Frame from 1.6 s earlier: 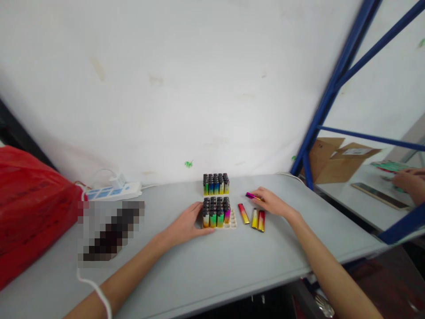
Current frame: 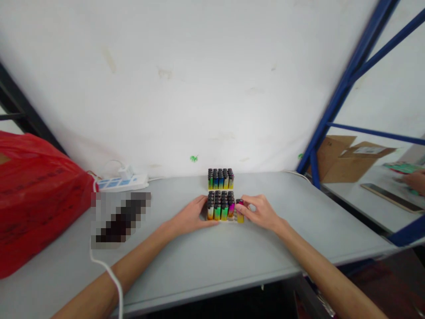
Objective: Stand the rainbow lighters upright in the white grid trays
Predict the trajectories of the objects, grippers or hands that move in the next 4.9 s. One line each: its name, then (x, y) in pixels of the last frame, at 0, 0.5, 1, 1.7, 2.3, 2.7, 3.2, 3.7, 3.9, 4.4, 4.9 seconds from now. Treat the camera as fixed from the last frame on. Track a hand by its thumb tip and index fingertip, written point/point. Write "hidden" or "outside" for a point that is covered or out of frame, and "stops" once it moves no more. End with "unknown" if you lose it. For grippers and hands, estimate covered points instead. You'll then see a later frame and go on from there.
purple and yellow lighter: (240, 211) (232, 212) stops
red and yellow lighter: (247, 209) (247, 208) (247, 208) (255, 193) (250, 192) (243, 194) (236, 196) stops
red and yellow lighter: (260, 215) (260, 215) (260, 215) (260, 215) (260, 215) (260, 215) (260, 215) (260, 215) (260, 215) (250, 198) (250, 194)
right hand: (235, 205)/(245, 214) (228, 215)/(238, 219) (242, 204)/(240, 197) (253, 178)/(253, 195) (249, 181)/(243, 193) (241, 187)/(239, 189) (233, 196)/(233, 193) (244, 195)/(242, 188) (262, 197)/(262, 195) (250, 204)/(251, 202) (245, 195)/(245, 198)

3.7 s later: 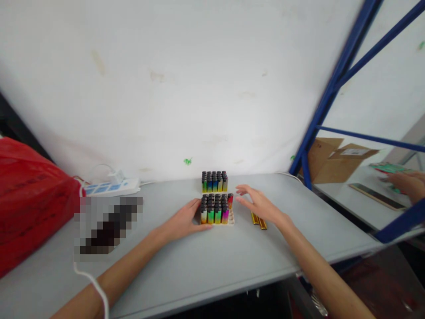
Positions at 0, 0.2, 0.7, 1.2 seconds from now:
red and yellow lighter: (254, 217) (254, 217) (243, 202) (242, 197)
right hand: (238, 198)/(236, 191) (256, 200)/(255, 197) (244, 206)/(245, 205) (239, 198)/(239, 200)

